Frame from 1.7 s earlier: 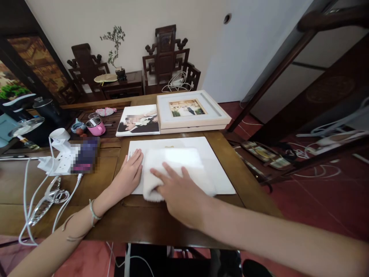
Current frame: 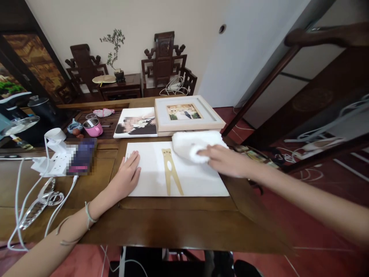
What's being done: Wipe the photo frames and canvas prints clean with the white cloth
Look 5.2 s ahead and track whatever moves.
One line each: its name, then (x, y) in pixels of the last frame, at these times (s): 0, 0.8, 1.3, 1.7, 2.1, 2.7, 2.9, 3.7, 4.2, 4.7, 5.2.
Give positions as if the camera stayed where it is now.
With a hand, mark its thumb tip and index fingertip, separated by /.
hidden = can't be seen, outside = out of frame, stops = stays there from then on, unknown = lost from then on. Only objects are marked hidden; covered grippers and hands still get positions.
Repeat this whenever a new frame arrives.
white cloth: (198, 147) (185, 154) (174, 154) (173, 178) (167, 157) (175, 183) (167, 151) (165, 146) (164, 141) (219, 178) (196, 143)
right hand: (212, 160)/(195, 164) (180, 174)/(165, 167) (179, 174)/(159, 171) (166, 210)/(155, 202) (165, 181)/(151, 176) (166, 216)/(153, 203) (156, 173)/(148, 166) (160, 160)/(151, 161) (158, 145)/(153, 150) (235, 199)/(214, 203) (205, 154)/(189, 152)

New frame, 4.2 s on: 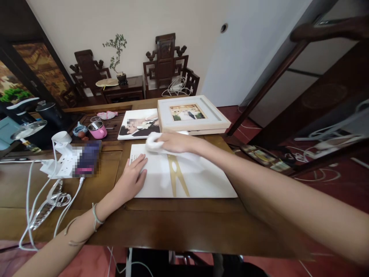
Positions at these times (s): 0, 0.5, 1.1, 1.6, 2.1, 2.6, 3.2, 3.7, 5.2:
white cloth: (168, 142) (225, 179) (201, 143) (201, 143) (201, 143) (197, 154) (192, 167) (185, 150) (179, 176)
right hand: (162, 146)/(157, 151) (243, 200)/(221, 204) (209, 154)/(193, 152) unknown

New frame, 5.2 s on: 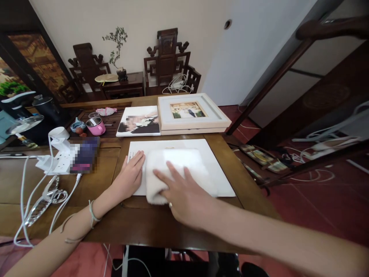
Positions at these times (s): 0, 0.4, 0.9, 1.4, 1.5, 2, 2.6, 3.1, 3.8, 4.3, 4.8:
white cloth: (178, 174) (173, 160) (173, 160) (174, 194) (179, 175) (144, 144) (206, 147) (209, 162) (230, 205) (200, 143) (227, 200)
left hand: (140, 168)/(148, 156) (141, 168)/(147, 156) (141, 162)/(145, 153) (137, 157)/(140, 147) (142, 164)/(145, 152) (144, 167)/(151, 158) stops
right hand: (173, 203)/(160, 195) (166, 187)/(156, 181) (164, 184)/(154, 177) (169, 230)/(156, 218) (177, 202)/(164, 197) (136, 149)/(134, 155) (209, 155)/(195, 155) (224, 182)/(205, 186) (251, 234)/(226, 231) (203, 152)/(192, 156) (251, 231)/(226, 232)

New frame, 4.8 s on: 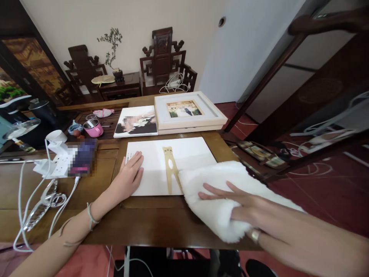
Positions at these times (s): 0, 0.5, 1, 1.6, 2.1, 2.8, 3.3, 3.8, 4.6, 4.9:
white cloth: (225, 198) (182, 148) (186, 179) (185, 203) (166, 146) (173, 156) (157, 141) (219, 165) (204, 153) (219, 188)
right hand: (249, 228)/(224, 229) (180, 165)/(166, 163) (194, 208)/(171, 207) (184, 244)/(170, 237) (160, 161)/(148, 159) (167, 164)/(161, 172) (149, 137)/(146, 141) (227, 168)/(216, 172) (205, 164)/(195, 166) (234, 202)/(223, 210)

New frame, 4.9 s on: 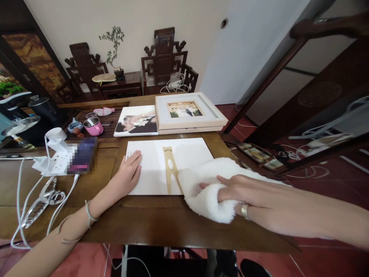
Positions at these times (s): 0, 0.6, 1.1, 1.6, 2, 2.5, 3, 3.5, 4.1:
white cloth: (218, 189) (181, 163) (177, 162) (178, 197) (172, 160) (172, 171) (143, 146) (206, 154) (201, 151)
right hand: (233, 202)/(221, 210) (180, 179)/(163, 182) (173, 172)/(157, 173) (176, 236)/(160, 228) (164, 175)/(153, 173) (176, 189)/(169, 199) (137, 145)/(133, 151) (207, 156)/(197, 158) (195, 159)/(187, 163)

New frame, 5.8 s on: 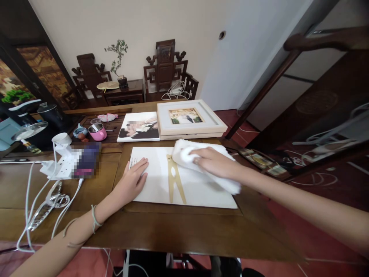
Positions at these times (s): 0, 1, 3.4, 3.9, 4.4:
white cloth: (203, 159) (220, 171) (238, 132) (215, 161) (198, 183)
dark wedding print with white back and gold stand: (177, 175) (173, 175) hidden (114, 208) (109, 201)
left hand: (145, 174)/(151, 164) (137, 165)/(133, 153) unknown
right hand: (194, 159)/(186, 164) (212, 178)/(205, 184) (231, 131)/(237, 133) unknown

